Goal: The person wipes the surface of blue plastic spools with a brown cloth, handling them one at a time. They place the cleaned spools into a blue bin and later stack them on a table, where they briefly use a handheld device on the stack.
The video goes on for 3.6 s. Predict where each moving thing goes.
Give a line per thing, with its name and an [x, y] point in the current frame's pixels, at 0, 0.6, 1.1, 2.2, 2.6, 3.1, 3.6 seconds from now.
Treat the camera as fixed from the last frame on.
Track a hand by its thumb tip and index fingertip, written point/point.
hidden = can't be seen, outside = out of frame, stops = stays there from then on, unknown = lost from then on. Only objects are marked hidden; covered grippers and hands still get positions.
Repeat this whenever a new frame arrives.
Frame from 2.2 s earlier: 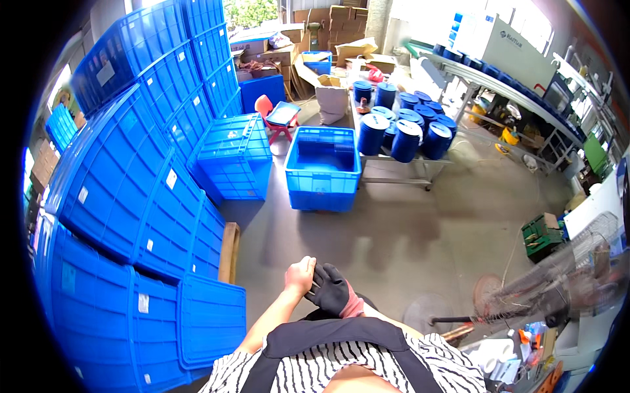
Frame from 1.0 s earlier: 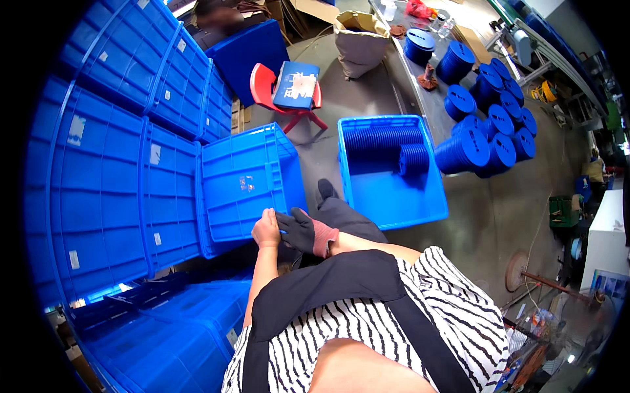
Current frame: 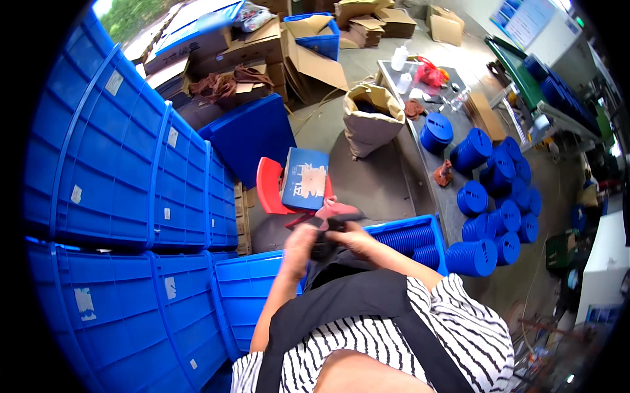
left hand: [299, 232]/[309, 232] [355, 173]/[350, 176] [415, 128]/[410, 128] [414, 156]/[422, 165] [435, 174]/[444, 182] [434, 189]/[445, 189] [444, 164]/[453, 162]
right hand: [325, 233]/[329, 208] [374, 162]/[365, 164] [405, 137]/[397, 140] [341, 209]/[344, 215] [351, 235]/[352, 238] [385, 262]/[384, 264] [413, 269]/[413, 272]

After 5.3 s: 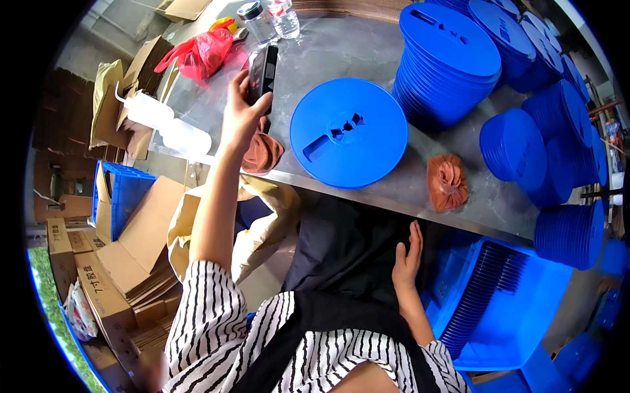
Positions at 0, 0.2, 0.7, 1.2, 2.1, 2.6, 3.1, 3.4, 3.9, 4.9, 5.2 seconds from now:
black handheld meter: [263, 77] [347, 103] [346, 107] [345, 107] [276, 80] [289, 95] stops
stack of blue plastic spools: [348, 132] [348, 132] [348, 132] [348, 132] [348, 132] [348, 132] [350, 132] [349, 134] [347, 141] [301, 244] [314, 257]
left hand: [275, 98]/[253, 76] [330, 146]/[325, 93] [334, 143]/[332, 106] [334, 142]/[332, 105] [284, 94]/[268, 84] [287, 105]/[274, 92] [313, 150]/[297, 126] [313, 162]/[295, 128] [313, 185]/[288, 133] [250, 254]/[253, 219] [252, 255]/[266, 227]
right hand: [401, 243]/[413, 224] [387, 242]/[397, 223] [389, 244]/[398, 228] [388, 244]/[396, 229] [400, 253]/[409, 239] [421, 210]/[436, 187] [402, 146]/[408, 118] [407, 156]/[415, 124] [408, 175]/[421, 135] [359, 245]/[351, 232] [375, 245]/[367, 237]

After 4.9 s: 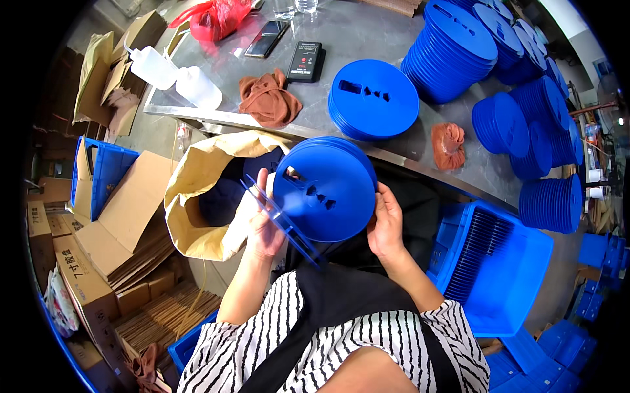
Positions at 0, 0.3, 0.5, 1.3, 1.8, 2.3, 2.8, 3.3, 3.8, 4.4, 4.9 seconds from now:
black handheld meter: [306, 61] [306, 61] [306, 61] [306, 61] [306, 61] [306, 61] [307, 57] [309, 71] [347, 70] [324, 83] [331, 90]
stack of blue plastic spools: [321, 193] [331, 208] [331, 213] [336, 224] [329, 217] [275, 206] [251, 229] [252, 231] [259, 233] [263, 236] [265, 238]
left hand: [268, 202]/[265, 171] [268, 205]/[281, 177] [263, 209]/[280, 181] [307, 216]/[305, 182] [299, 200]/[297, 182] [248, 205]/[264, 191] [245, 236]/[257, 218] [242, 239]/[252, 218] [250, 240]/[256, 224] [251, 249]/[260, 228] [251, 249]/[262, 229]
right hand: [378, 193]/[369, 181] [387, 198]/[378, 191] [387, 202]/[378, 195] [384, 216]/[377, 205] [369, 197]/[358, 188] [300, 112]/[297, 104] [290, 72]/[318, 49] [332, 78]/[303, 71] [376, 97]/[341, 66] [330, 126]/[343, 83] [338, 137]/[352, 94]

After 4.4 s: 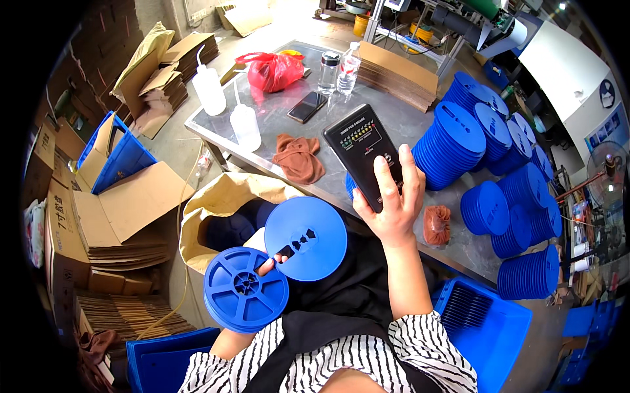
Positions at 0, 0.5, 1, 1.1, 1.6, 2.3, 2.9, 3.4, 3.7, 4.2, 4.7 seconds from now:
black handheld meter: [364, 155] [367, 161] [417, 150] [404, 152] [390, 163] [395, 160] [433, 185] [429, 178] [421, 171] [331, 232] [383, 188]
stack of blue plastic spools: [276, 263] [277, 266] [280, 265] [282, 264] [286, 256] [284, 253] [287, 194] [318, 158] [316, 164] [253, 236] [249, 262]
stack of blue plastic spools: [351, 186] [351, 186] [351, 186] [351, 186] [351, 186] [351, 186] [351, 186] [405, 173] [394, 169] [342, 195] [329, 242]
left hand: [261, 272]/[275, 257] [262, 272]/[276, 257] [264, 274]/[278, 257] [265, 272]/[279, 256] [269, 267]/[280, 252] [274, 255]/[282, 237] [328, 179]/[328, 168] [345, 159]/[351, 156] [353, 162]/[344, 145] [296, 222]/[287, 209] [271, 247]/[276, 241]
right hand: [359, 186]/[378, 157] [363, 194]/[381, 166] [412, 168]/[433, 154] [399, 170]/[418, 153] [382, 181]/[398, 164] [391, 175]/[407, 161] [441, 202]/[434, 191] [433, 193]/[431, 183] [424, 189]/[425, 176] [353, 266]/[346, 230] [388, 211]/[395, 193]

